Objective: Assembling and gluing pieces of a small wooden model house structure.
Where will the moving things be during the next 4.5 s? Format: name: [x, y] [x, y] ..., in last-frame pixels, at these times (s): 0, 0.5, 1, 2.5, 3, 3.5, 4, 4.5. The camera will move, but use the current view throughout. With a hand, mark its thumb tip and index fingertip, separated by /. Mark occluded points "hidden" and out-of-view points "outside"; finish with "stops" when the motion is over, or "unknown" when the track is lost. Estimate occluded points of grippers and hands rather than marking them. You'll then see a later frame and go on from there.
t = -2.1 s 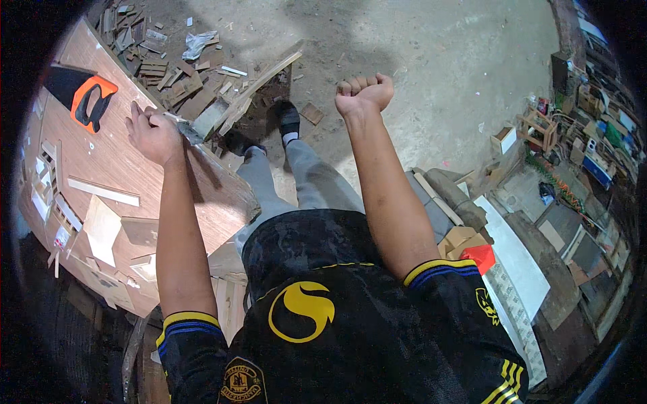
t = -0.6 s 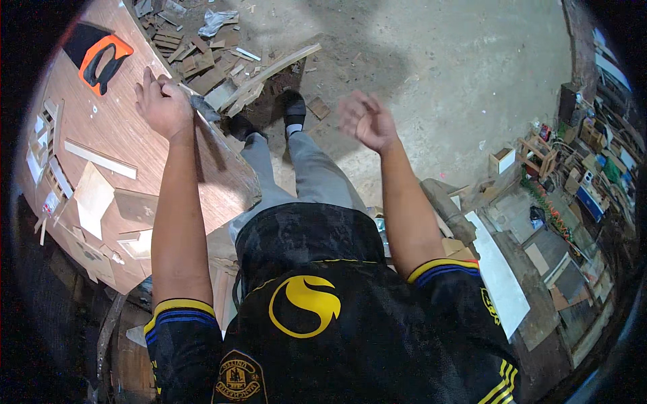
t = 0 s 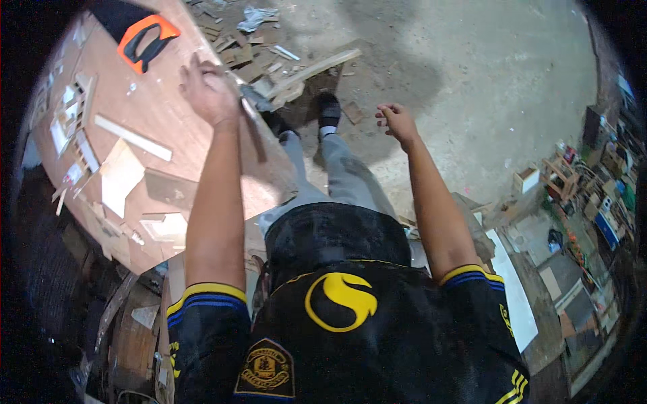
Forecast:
thin saw blade with black handle: [254, 116] [254, 116] hidden [264, 86] [266, 87] [258, 84] [270, 88] [272, 89]
left hand: [211, 70]/[204, 58] [207, 74]/[203, 64] [213, 74]/[206, 64] [226, 65]/[221, 65] stops
right hand: [378, 107]/[377, 108] [268, 95]/[267, 72] [256, 102]/[262, 104] [271, 97]/[280, 93] [270, 97]/[281, 93] [267, 98]/[277, 96] [274, 97]/[283, 98] [275, 101]/[285, 101]

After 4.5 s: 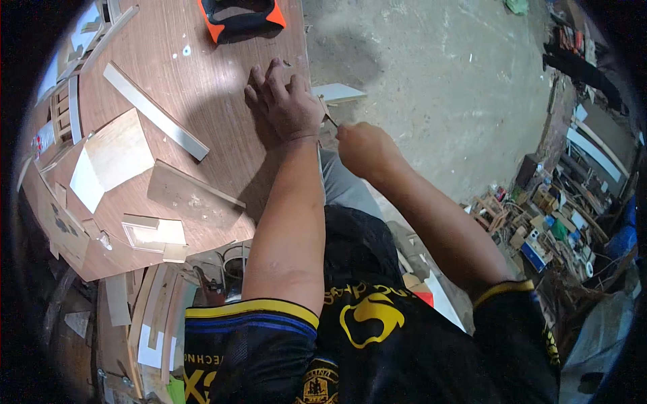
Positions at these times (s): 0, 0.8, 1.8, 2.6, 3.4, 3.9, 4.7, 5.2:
thin saw blade with black handle: [335, 124] [331, 120] [333, 124] [336, 128] [338, 132] [335, 130] [331, 124] [323, 135]
right hand: [340, 138]/[343, 139] [340, 136]/[343, 135] [341, 138]/[343, 138] [342, 142]/[344, 143] [340, 144]/[341, 144] [345, 149]/[343, 146] [340, 142]/[340, 141] [335, 162]/[336, 160]

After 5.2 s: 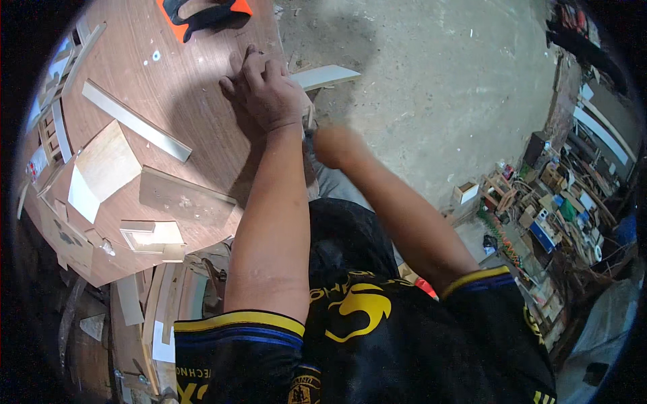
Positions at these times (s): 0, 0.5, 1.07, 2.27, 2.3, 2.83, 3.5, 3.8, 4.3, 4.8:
thin saw blade with black handle: [310, 121] [438, 130] [444, 176] [205, 240] [199, 233] [179, 244] stops
small square wooden panel: hidden [296, 95] [275, 100] [195, 268] [190, 269] [159, 278] hidden hidden hidden [246, 362]
brown rectangular sanding block: [187, 198] [187, 198] [187, 198] [187, 198] [187, 198] [175, 197] [155, 332] [172, 358] [214, 387] [215, 391]
left hand: [280, 68]/[279, 61] [268, 68]/[275, 64] [278, 116]/[262, 88] [194, 282]/[190, 263] [189, 282]/[184, 264] [156, 292]/[152, 278] [160, 301]/[161, 287] [174, 306]/[180, 298] [207, 332]/[212, 323] [222, 374]/[237, 372]
right hand: [325, 148]/[328, 147] [415, 159]/[411, 163] [419, 185]/[418, 188] [277, 164]/[256, 152] [275, 163]/[255, 148] [200, 208]/[178, 185] [213, 331]/[169, 335] [231, 350]/[195, 362] [264, 371]/[237, 386] [261, 374]/[236, 390]

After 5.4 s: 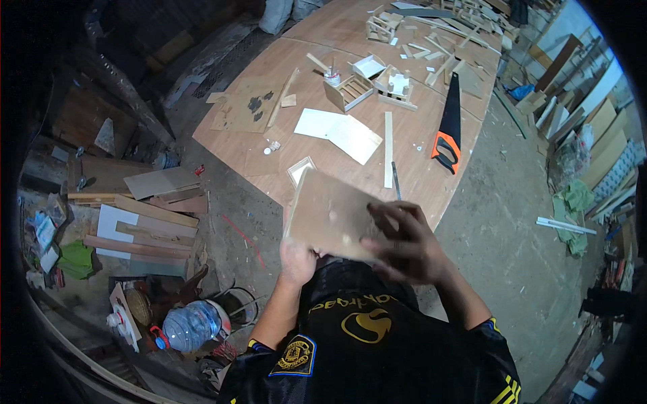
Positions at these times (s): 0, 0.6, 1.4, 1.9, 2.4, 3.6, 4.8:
small square wooden panel: [319, 245] [321, 233] [350, 236] [337, 226] hidden [313, 174] [307, 169]
brown rectangular sanding block: [336, 216] [369, 178] [368, 200] [380, 188] [329, 210] [321, 102] [316, 111]
left hand: [315, 217]/[309, 205] [306, 216]/[315, 211] [363, 245]/[347, 212] [350, 231]/[361, 219] [344, 237]/[344, 222] [314, 181]/[318, 169] [308, 174]/[320, 168]
right hand: [380, 258]/[372, 231] [387, 243]/[387, 201] [382, 248]/[373, 206] [393, 242]/[388, 200] [363, 258]/[351, 222] [341, 168]/[345, 140] [336, 174]/[345, 142]

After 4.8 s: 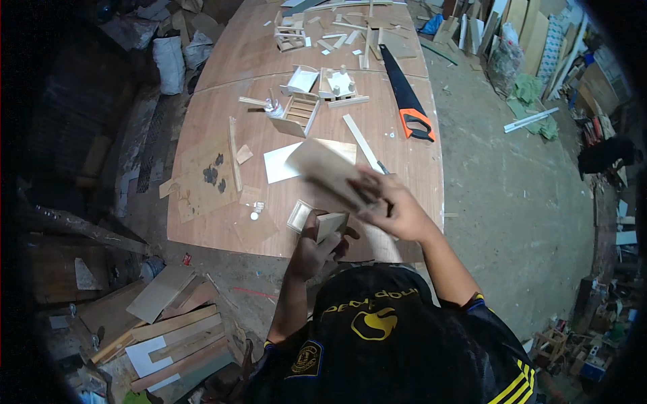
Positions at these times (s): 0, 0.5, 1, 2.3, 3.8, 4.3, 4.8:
small square wooden panel: [332, 226] [341, 218] [382, 212] [425, 220] [404, 219] [384, 201] [325, 240]
brown rectangular sanding block: [336, 178] [375, 188] [406, 152] [433, 127] [386, 158] [452, 140] [400, 194]
left hand: [338, 231]/[342, 218] [342, 216]/[339, 205] [371, 204]/[379, 200] [410, 209]/[423, 205] [388, 192]/[399, 182] [391, 205]/[378, 202] [330, 242]/[323, 238]
right hand: [367, 219]/[356, 182] [397, 226]/[387, 188] [433, 208]/[428, 160] [457, 208]/[473, 174] [443, 214]/[445, 184] [470, 166]/[459, 137] [417, 217]/[412, 196]

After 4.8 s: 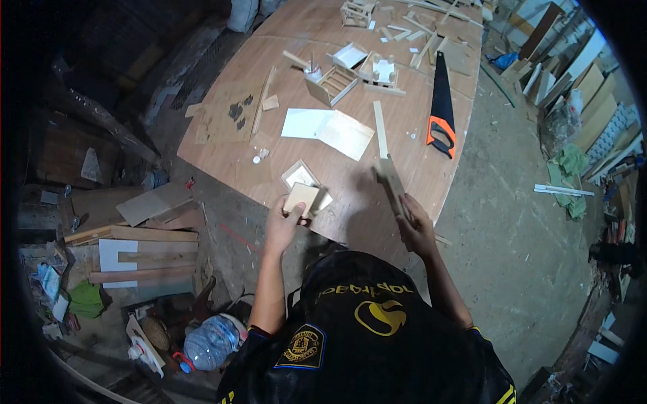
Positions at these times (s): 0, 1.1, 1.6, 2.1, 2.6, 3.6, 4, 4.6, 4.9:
small square wooden panel: [301, 200] [315, 193] [317, 195] [317, 203] [325, 196] stops
brown rectangular sanding block: [392, 189] [384, 204] stops
left hand: [304, 203]/[301, 199] [307, 197]/[311, 190] [306, 191]/[314, 191] [312, 198]/[319, 193] [306, 184]/[315, 175] [314, 187]/[324, 185] stops
right hand: [398, 218]/[402, 196] [328, 204]/[331, 198] [325, 209]/[325, 206] [326, 215]/[332, 207] [332, 211]/[337, 206] [335, 207]/[339, 204] stops

